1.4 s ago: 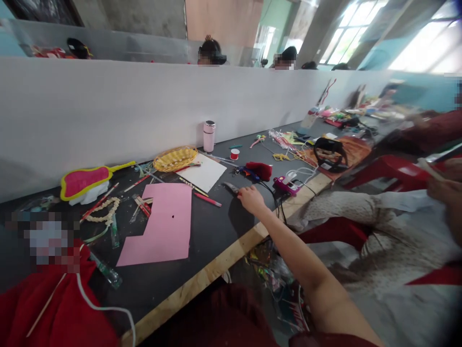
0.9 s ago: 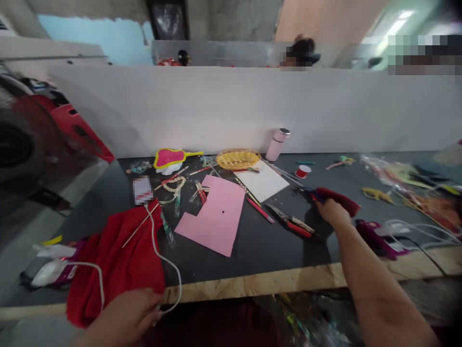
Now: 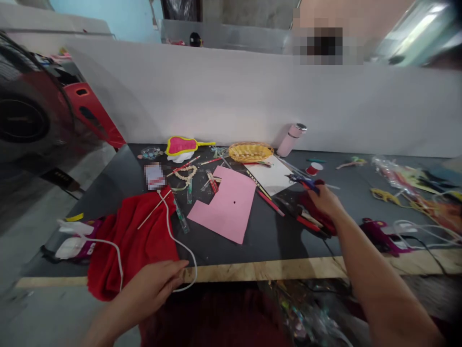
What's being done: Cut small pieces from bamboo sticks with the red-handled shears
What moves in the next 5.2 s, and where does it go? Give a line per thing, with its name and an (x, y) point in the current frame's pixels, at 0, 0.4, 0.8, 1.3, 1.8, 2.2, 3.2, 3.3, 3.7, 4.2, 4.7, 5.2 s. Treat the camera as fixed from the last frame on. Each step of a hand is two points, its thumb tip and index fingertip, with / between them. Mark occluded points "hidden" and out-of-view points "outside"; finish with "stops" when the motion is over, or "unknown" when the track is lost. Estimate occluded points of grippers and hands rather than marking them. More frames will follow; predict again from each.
red-handled shears: (300, 215) (297, 213) (294, 211) (295, 205) (287, 194) (276, 203) (266, 219) (266, 219) (265, 219) (263, 219) (263, 205) (265, 204)
pink paper sheet: (228, 204) (228, 204) (230, 204) (231, 216) (232, 223) (231, 227) (237, 232) (237, 232) (237, 232) (237, 232) (237, 232) (233, 214)
bunch of red-wrapped chopsticks: (212, 182) (212, 182) (212, 182) (212, 182) (212, 182) (212, 182) (218, 195) (218, 194) (229, 180) (231, 177) (230, 173) (230, 173)
left hand: (181, 277)/(192, 264) (204, 237)/(212, 229) (223, 240)/(230, 229) (223, 239)/(228, 224) (227, 259)/(242, 230) (225, 227)/(236, 218) (211, 178)/(216, 177) (210, 182)/(217, 180) (216, 177)/(214, 177) (218, 173)/(215, 170) (236, 202)/(237, 196) (222, 222)/(236, 215)
right hand: (310, 191)/(313, 189) (282, 201)/(284, 199) (295, 219)/(299, 215) (287, 204)/(289, 205) (281, 203)/(283, 201) (281, 207)/(278, 205) (274, 227)/(266, 222) (274, 227)/(267, 223) (274, 226)/(267, 224) (274, 227)/(265, 225) (271, 215)/(265, 212) (268, 207)/(267, 206)

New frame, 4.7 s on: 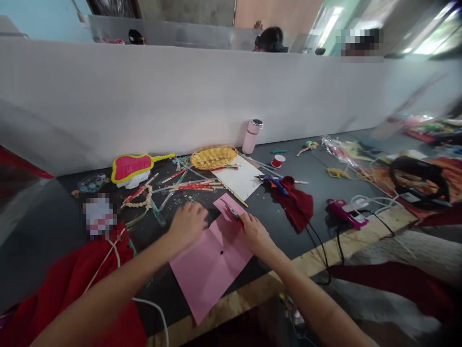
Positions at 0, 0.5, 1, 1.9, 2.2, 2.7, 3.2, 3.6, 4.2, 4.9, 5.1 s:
red-handled shears: (236, 215) (238, 215) (238, 196) (257, 208) (247, 202) (200, 228) (198, 225) (232, 203) (207, 219) (182, 248) (182, 248)
pink paper sheet: (213, 256) (205, 236) (204, 237) (206, 235) (206, 237) (192, 247) stops
plain bamboo stick: hidden hidden hidden hidden hidden (106, 219) (106, 219) (144, 182) (155, 174) (95, 263) (83, 247)
red and clear chopstick wrapper: hidden hidden hidden hidden hidden hidden hidden (147, 183) (166, 172) (188, 215) (182, 215)
bamboo stick with small glued pieces: (233, 194) (233, 194) (231, 192) (239, 206) (222, 209) stops
left hand: (205, 223)/(205, 214) (193, 253)/(209, 237) (197, 254)/(209, 235) (196, 255)/(209, 236) (199, 252)/(208, 234) (200, 251)/(204, 236) (184, 237)/(187, 230) (152, 187)/(151, 181) (159, 181)/(161, 174) (165, 236)/(174, 229) (156, 238)/(165, 233)
right hand: (245, 226)/(239, 224) (241, 217)/(239, 216) (245, 202)/(243, 198) (259, 213)/(256, 210) (240, 206)/(242, 203) (202, 225)/(203, 225) (197, 240)/(196, 232) (223, 213)/(223, 207) (210, 228)/(208, 225) (183, 204)/(180, 210) (166, 208)/(166, 215)

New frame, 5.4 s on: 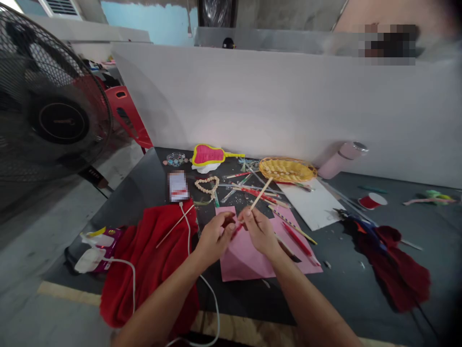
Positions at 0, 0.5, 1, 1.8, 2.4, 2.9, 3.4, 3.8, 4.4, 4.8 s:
red-handled shears: (284, 249) (284, 249) (284, 249) (284, 249) (271, 244) (306, 246) (289, 254) (280, 251) (287, 261) (288, 261)
plain bamboo stick: (256, 201) (209, 218) (207, 227) (215, 236) (208, 263) (253, 245) (269, 239) (264, 243) (279, 249) (279, 250)
red and clear chopstick wrapper: (239, 227) (246, 220) (251, 214) (296, 196) (298, 199) stops
left hand: (231, 225)/(235, 218) (193, 208)/(200, 214) (213, 218)/(217, 212) (225, 221)/(227, 207) (232, 228)/(235, 215) (239, 223)/(242, 215) (242, 225)/(242, 222) (240, 226)/(239, 230) (244, 236)/(243, 242) (244, 236)/(244, 244)
right hand: (244, 213)/(239, 223) (229, 238)/(237, 249) (254, 214)/(248, 218) (266, 209)/(267, 212) (274, 239)/(274, 239) (276, 243)/(272, 227) (273, 253)/(259, 239) (269, 255)/(256, 243) (267, 270)/(252, 234) (270, 270)/(253, 234)

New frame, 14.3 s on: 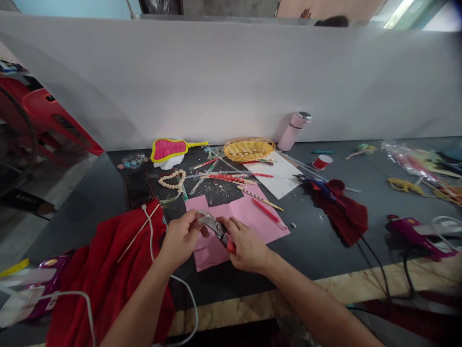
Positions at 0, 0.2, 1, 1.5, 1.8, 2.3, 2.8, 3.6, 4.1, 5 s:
red-handled shears: (222, 234) (223, 233) (222, 233) (227, 232) (225, 234) (232, 221) (242, 220) (233, 221) (236, 237) (256, 221)
left hand: (203, 219)/(208, 227) (202, 218)/(207, 226) (204, 219)/(210, 226) (205, 222)/(211, 223) (204, 221)/(210, 223) (207, 218)/(207, 224) (205, 215)/(205, 217) (213, 224)/(209, 209) (215, 225)/(214, 228) (210, 224)/(211, 224)
right hand: (233, 249)/(216, 221) (232, 250)/(216, 223) (231, 249)/(216, 222) (237, 246)/(219, 217) (234, 248)/(218, 220) (239, 233)/(225, 212) (250, 225)/(246, 223) (236, 233)/(236, 229) (238, 245)/(236, 239) (261, 224)/(263, 225)

